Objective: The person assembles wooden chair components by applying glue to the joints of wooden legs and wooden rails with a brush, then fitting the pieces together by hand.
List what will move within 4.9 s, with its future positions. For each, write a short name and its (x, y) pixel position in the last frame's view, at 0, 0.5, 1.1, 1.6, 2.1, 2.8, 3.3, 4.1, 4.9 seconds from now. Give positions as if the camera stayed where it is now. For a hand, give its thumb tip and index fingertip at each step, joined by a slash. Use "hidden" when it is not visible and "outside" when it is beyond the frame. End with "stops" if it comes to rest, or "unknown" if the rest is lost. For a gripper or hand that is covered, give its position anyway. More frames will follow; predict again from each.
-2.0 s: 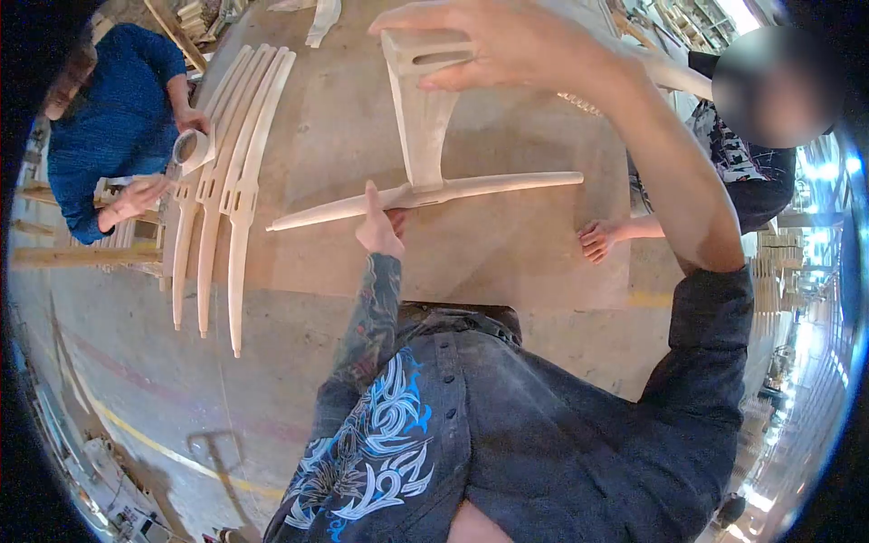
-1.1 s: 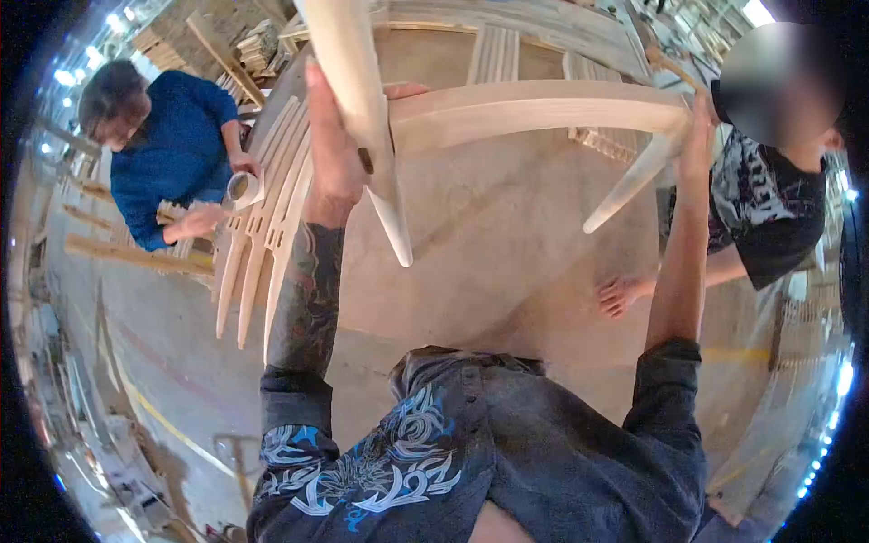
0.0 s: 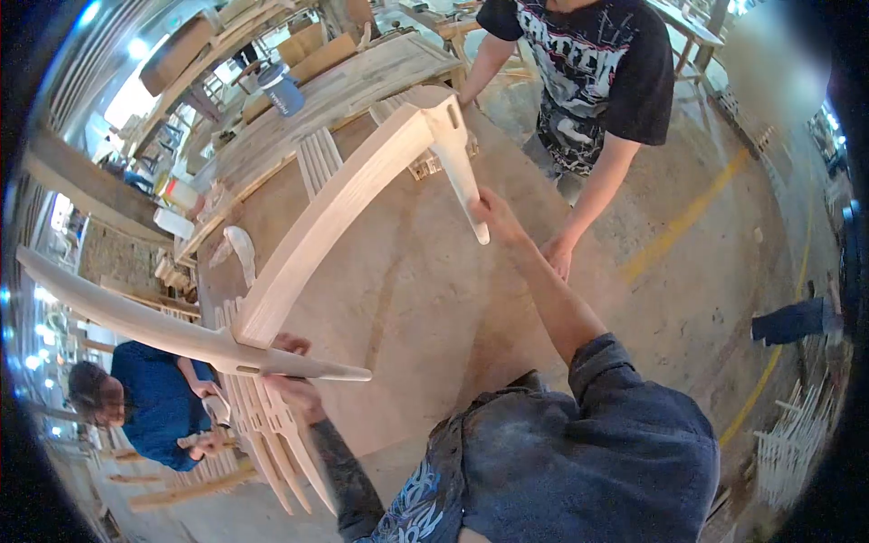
assembled wooden chair side frame: (330, 206) (363, 210) (432, 216) (433, 209) (415, 213) (458, 157) (481, 45) hidden hidden
long curved wooden chair leg: (287, 425) (287, 425) (287, 425) (287, 425) (287, 425) (287, 425) (287, 425) (328, 410) (405, 337)
short wooden chair leg: (254, 369) (254, 369) (254, 369) (254, 369) (254, 369) (254, 369) (254, 369) (331, 324) (466, 293)
left hand: (262, 382)/(278, 337) (298, 337)/(309, 339) (369, 304)/(363, 299) (366, 300)/(363, 298) (369, 298)/(364, 298) (387, 258)/(370, 253) (303, 360)/(284, 362) (345, 366)/(322, 363) (400, 323)/(376, 313)
right hand: (468, 202)/(465, 195) (505, 268)/(510, 259) (558, 286)/(563, 278) (561, 281)/(567, 275) (563, 274)/(566, 269) (576, 238)/(573, 227) (570, 259)/(578, 246) (450, 316)/(455, 305) (398, 212)/(399, 205)

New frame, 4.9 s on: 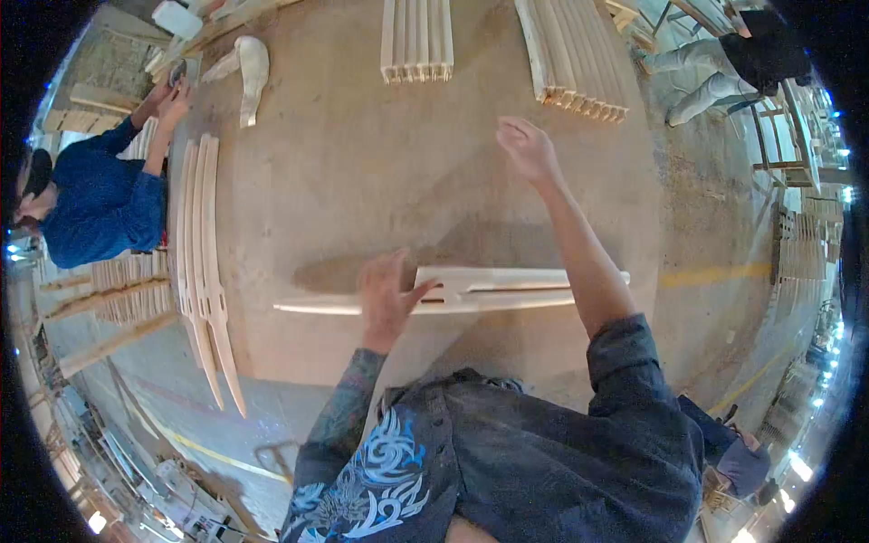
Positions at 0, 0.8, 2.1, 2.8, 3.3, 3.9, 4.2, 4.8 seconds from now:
long curved wooden chair leg: (432, 303) (440, 303) (434, 302) (399, 320) (407, 323) stops
short wooden chair leg: (516, 278) (516, 278) (516, 278) (516, 278) (516, 278) (523, 276) (530, 220) (554, 252)
curved wooden rail: (535, 48) (491, 105) (577, 220) (491, 255) (431, 244) (366, 269) (375, 254) (356, 371)
left hand: (434, 282)/(406, 251) (435, 257)/(419, 241) (426, 322)/(404, 293) (394, 334)/(378, 308) (394, 342)/(375, 308) (381, 285)/(383, 259) (373, 199)/(371, 180) (355, 339)/(344, 290)
right hand: (500, 133)/(502, 120) (512, 177)/(516, 175) (539, 270)/(525, 248) (406, 334)/(406, 308) (403, 330)/(407, 313) (496, 277)/(485, 252) (512, 229)/(511, 204) (522, 290)/(540, 215)

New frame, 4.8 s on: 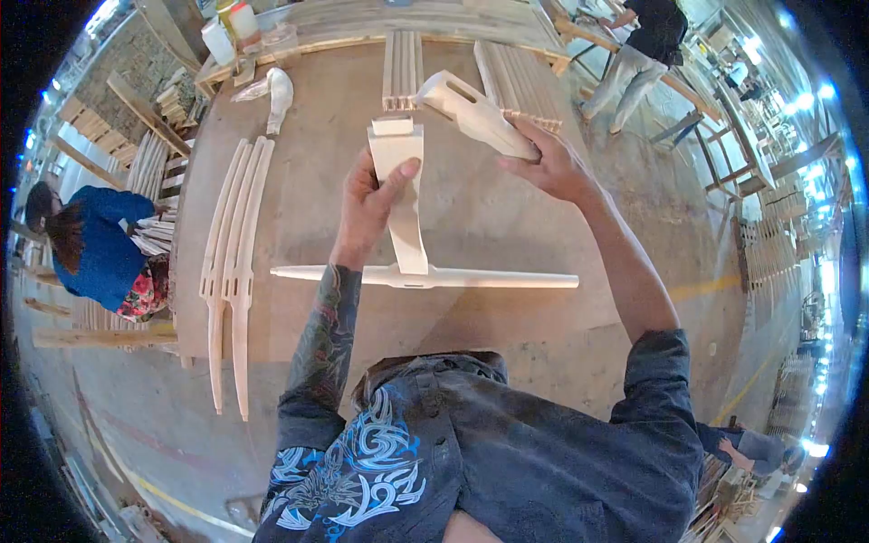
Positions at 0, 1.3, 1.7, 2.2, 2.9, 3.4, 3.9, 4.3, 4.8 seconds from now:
long curved wooden chair leg: (414, 278) (414, 278) (414, 278) (414, 278) (414, 278) (413, 280) (282, 161) (339, 161) (356, 148)
short wooden chair leg: (516, 140) (496, 114) (510, 109) (510, 118) (491, 125) (576, 175) (706, 208) (641, 207) (639, 198)
curved wooden rail: (403, 204) (390, 201) (388, 202) (345, 208) (345, 208) (397, 227) (549, 50) (548, 148) (547, 134)
left hand: (413, 164)/(405, 147) (397, 155)/(407, 151) (399, 156)/(409, 149) (337, 64)/(357, 36) (272, 153)/(282, 130) (376, 272)/(383, 281) (221, 135)/(240, 134) (289, 125)/(359, 73) (333, 72)/(405, 100)
right hand: (503, 159)/(505, 124) (477, 127)/(483, 113) (497, 134)/(472, 75) (505, 141)/(462, 90) (388, 168)/(352, 118) (415, 200)/(357, 147) (686, 128)/(711, 20) (686, 187)/(671, 177) (689, 149)/(676, 141)

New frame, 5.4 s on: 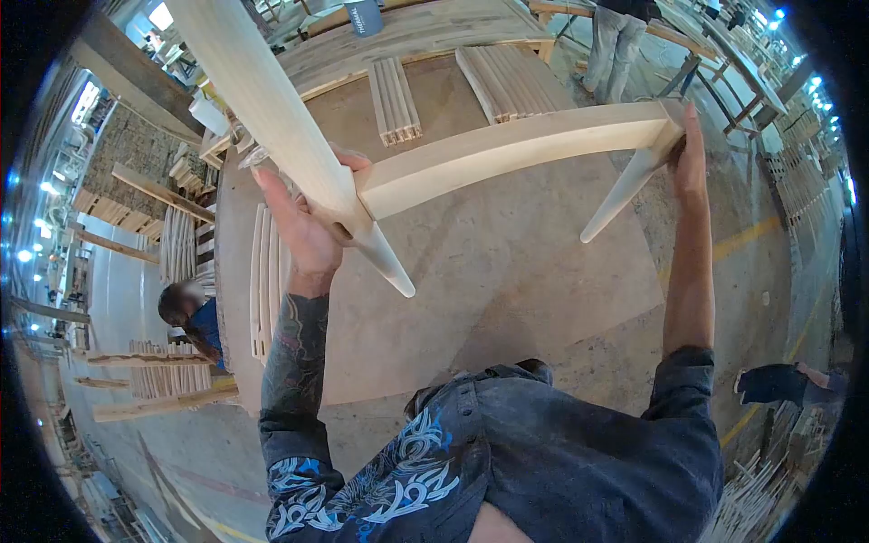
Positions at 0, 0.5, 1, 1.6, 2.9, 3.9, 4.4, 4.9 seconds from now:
long curved wooden chair leg: (339, 206) (347, 206) (433, 232) (605, 232) (320, 345) (277, 283) (310, 208) (491, 229)
short wooden chair leg: (635, 176) (637, 177) (663, 196) (680, 209) (567, 283) (618, 249) (587, 201) (654, 82)
curved wooden rail: (516, 144) (519, 145) (585, 166) (647, 227) (459, 349) (455, 212) (449, 154) (525, 121)
left hand: (247, 175)/(341, 150) (245, 173)/(337, 156) (250, 238)/(331, 199) (279, 319)/(324, 261) (246, 350)/(324, 328) (220, 234)/(280, 206) (279, 190)/(321, 177) (429, 251)/(450, 240)
right hand: (689, 108)/(661, 101) (684, 98)/(659, 94) (697, 130)/(671, 116) (733, 225)/(684, 209) (703, 315)/(649, 273) (684, 118)/(658, 108) (609, 147)/(609, 131) (591, 47)/(598, 31)

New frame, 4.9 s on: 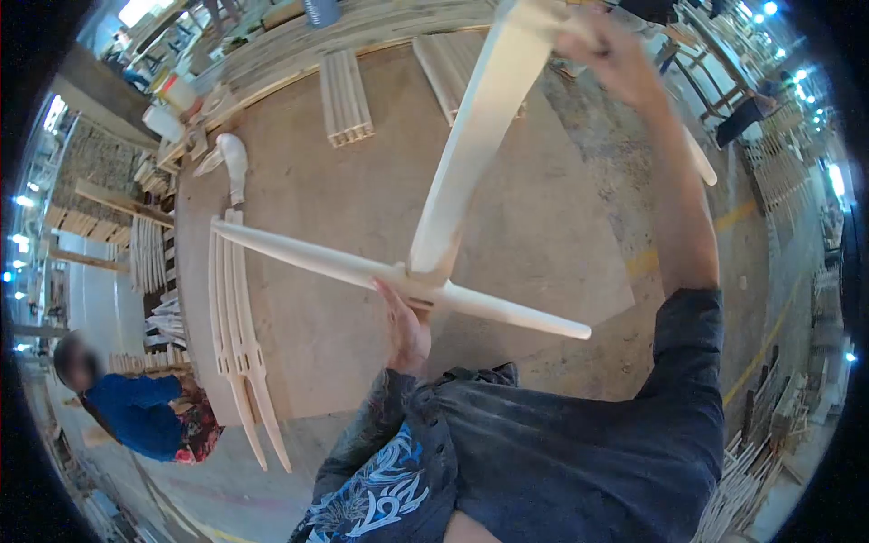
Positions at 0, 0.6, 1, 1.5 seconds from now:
long curved wooden chair leg: (421, 288) (477, 317) (565, 344) (714, 314)
short wooden chair leg: (638, 88) (661, 186) (715, 241) (794, 295)
curved wooden rail: (468, 143) (502, 211) (614, 256) (749, 274)
left hand: (370, 285)/(396, 264) (461, 312)/(464, 317) (550, 342)/(547, 340) (694, 308)/(686, 306)
right hand: (560, 43)/(571, 22) (550, 160)/(551, 122) (675, 213)/(678, 186) (778, 268)/(792, 252)

